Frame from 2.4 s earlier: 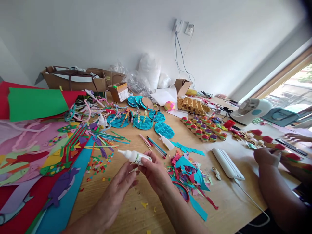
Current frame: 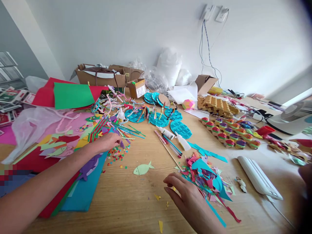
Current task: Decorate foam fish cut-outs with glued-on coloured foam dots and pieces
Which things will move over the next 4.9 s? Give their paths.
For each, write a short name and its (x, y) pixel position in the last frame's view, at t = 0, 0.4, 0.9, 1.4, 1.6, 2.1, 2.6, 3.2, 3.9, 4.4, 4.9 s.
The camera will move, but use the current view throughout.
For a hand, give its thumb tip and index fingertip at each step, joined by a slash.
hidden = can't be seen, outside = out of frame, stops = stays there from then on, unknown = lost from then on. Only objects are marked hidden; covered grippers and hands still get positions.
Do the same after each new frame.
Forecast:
left hand: (118, 143)/(120, 146) (118, 144)/(121, 147) (124, 149)/(126, 151) (123, 149)/(126, 151) (123, 148)/(125, 151) (124, 149)/(125, 152) (124, 145)/(122, 147) (133, 152)/(132, 153) (134, 155)/(134, 156) (128, 176)/(137, 177) (130, 176)/(137, 176)
right hand: (167, 186)/(163, 187) (163, 188)/(159, 189) (162, 191)/(158, 193) (163, 192)/(158, 194) (163, 193)/(158, 194) (163, 193)/(159, 195) (163, 193)/(158, 195) (141, 158)/(138, 158) (141, 158)/(137, 160) (143, 165)/(141, 168) (144, 166)/(142, 168)

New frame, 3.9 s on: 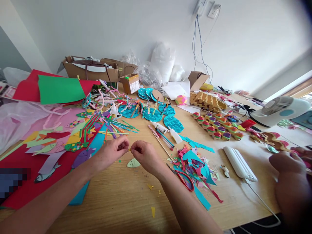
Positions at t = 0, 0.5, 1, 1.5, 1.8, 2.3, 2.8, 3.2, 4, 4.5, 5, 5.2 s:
left hand: (127, 149)/(127, 149) (122, 169)/(131, 170) stops
right hand: (134, 151)/(131, 153) (136, 158)/(135, 161) (137, 159)/(135, 161) (136, 160)/(135, 161) (136, 160)/(134, 162) (136, 159)/(134, 161) (136, 158)/(134, 159) (137, 161)/(134, 163) (137, 161)/(134, 163) (138, 159)/(135, 161) (141, 149)/(140, 151) (137, 149)/(137, 151)

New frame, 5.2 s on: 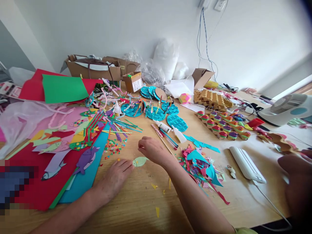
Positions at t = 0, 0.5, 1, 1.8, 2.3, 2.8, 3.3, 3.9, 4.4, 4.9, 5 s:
orange foam dot: hidden hidden hidden hidden hidden (124, 147) (132, 154) (133, 156) (141, 162) hidden hidden
left hand: (127, 169)/(135, 169) (125, 170)/(134, 168) (127, 171)/(134, 168) (124, 169)/(134, 168) (120, 162)/(127, 162) (125, 149)/(125, 151) (130, 153)/(130, 156) (133, 155)/(132, 158) (131, 167)/(135, 170) stops
right hand: (141, 149)/(140, 150) (128, 144)/(125, 145) (123, 144)/(122, 145) (127, 145)/(125, 145) (125, 146)/(124, 147) (124, 148)/(125, 149) (135, 153)/(133, 154) (136, 156)/(135, 158) (144, 162)/(142, 164) stops

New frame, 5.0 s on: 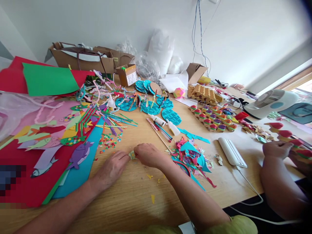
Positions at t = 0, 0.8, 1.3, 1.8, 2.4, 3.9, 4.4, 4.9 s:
left hand: (126, 160)/(130, 163) (125, 160)/(130, 162) (125, 160)/(130, 163) (124, 160)/(130, 163) (124, 161)/(130, 163) (114, 151)/(123, 153) (110, 137)/(113, 138) (112, 137)/(113, 139)
right hand: (140, 155)/(137, 156) (138, 154)/(137, 155) (140, 153)/(137, 154) (139, 155)/(136, 156) (139, 155)/(136, 157) (143, 147)/(141, 152) (144, 154)/(143, 158) (147, 157)/(145, 160)

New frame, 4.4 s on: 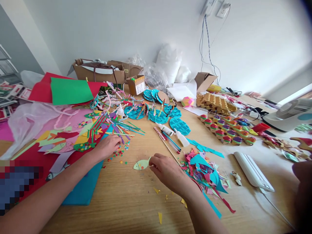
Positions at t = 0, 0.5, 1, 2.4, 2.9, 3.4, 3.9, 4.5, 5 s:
teal foam dot: hidden hidden (126, 144) (141, 161) (141, 162) stops
left hand: (118, 144)/(121, 146) (120, 145)/(121, 147) (129, 145)/(125, 145) (130, 167)/(135, 170) stops
right hand: (152, 166)/(150, 170) (154, 168)/(153, 172) (140, 152)/(137, 154) (146, 159)/(142, 161) stops

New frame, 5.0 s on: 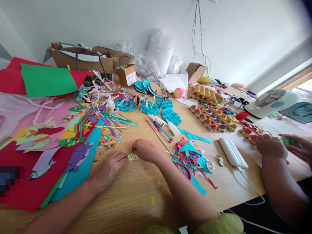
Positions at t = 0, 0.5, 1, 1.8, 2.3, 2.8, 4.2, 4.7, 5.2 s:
left hand: (123, 161)/(129, 162) (123, 161)/(130, 162) (119, 158)/(127, 159) (108, 141)/(111, 144) (116, 140)/(119, 142) (117, 139)/(117, 142) (117, 135)/(116, 139) (118, 138)/(119, 140) (117, 135)/(119, 139)
right hand: (136, 151)/(133, 153) (137, 150)/(134, 152) (147, 153)/(145, 157) (145, 171)/(145, 176) (151, 179)/(150, 185) (153, 179)/(150, 184) (148, 176)/(148, 180) (146, 176)/(146, 180) (149, 178)/(148, 181)

